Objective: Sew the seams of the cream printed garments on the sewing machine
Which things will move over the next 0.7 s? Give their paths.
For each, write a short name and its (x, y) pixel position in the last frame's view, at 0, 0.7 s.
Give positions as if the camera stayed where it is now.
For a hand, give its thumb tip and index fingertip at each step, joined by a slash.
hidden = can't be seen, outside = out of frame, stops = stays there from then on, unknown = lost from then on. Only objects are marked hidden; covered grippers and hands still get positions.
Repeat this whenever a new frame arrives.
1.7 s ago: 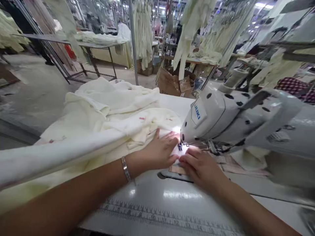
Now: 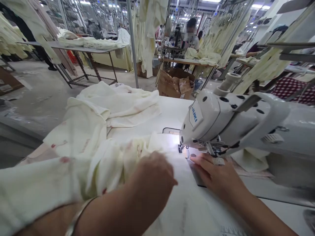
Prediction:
cream printed garment: (116, 167) (120, 160)
left hand: (175, 179)/(170, 176) (177, 175)/(181, 163)
right hand: (197, 164)/(191, 159) (194, 165)/(194, 168)

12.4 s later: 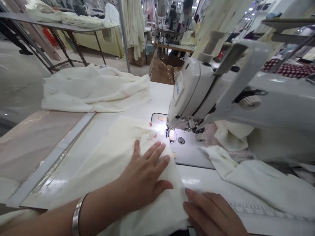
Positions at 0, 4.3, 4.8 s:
cream printed garment: (121, 167) (122, 178) (127, 174)
left hand: (172, 180)/(169, 158) (161, 149)/(158, 147) (174, 163)/(170, 141)

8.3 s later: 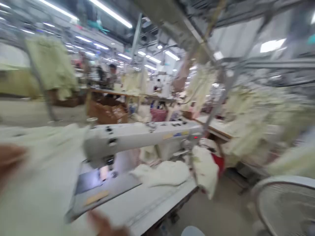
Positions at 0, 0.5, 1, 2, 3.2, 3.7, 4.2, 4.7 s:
cream printed garment: (37, 193) outside outside outside outside outside outside (29, 235)
right hand: outside/(102, 218) outside (91, 230)/(93, 235) outside outside (107, 228)/outside (101, 214)/(93, 226) (99, 210)/(93, 217)

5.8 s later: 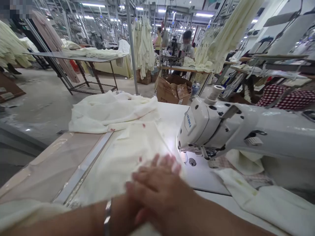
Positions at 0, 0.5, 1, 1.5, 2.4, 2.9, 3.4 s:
cream printed garment: (125, 167) (117, 161) (116, 175) (117, 177) (119, 171) (123, 159) (123, 153)
left hand: (174, 172)/(177, 157) (127, 190)/(138, 165) (158, 181)/(161, 164) (172, 185)/(169, 188) (175, 194)/(182, 181) (174, 176)/(178, 165) (158, 180)/(164, 165)
right hand: (137, 217)/(126, 194) (154, 178)/(146, 165) outside (183, 192)/(184, 193) (191, 159)/(189, 162) (186, 155)/(187, 153) (191, 168)/(186, 166)

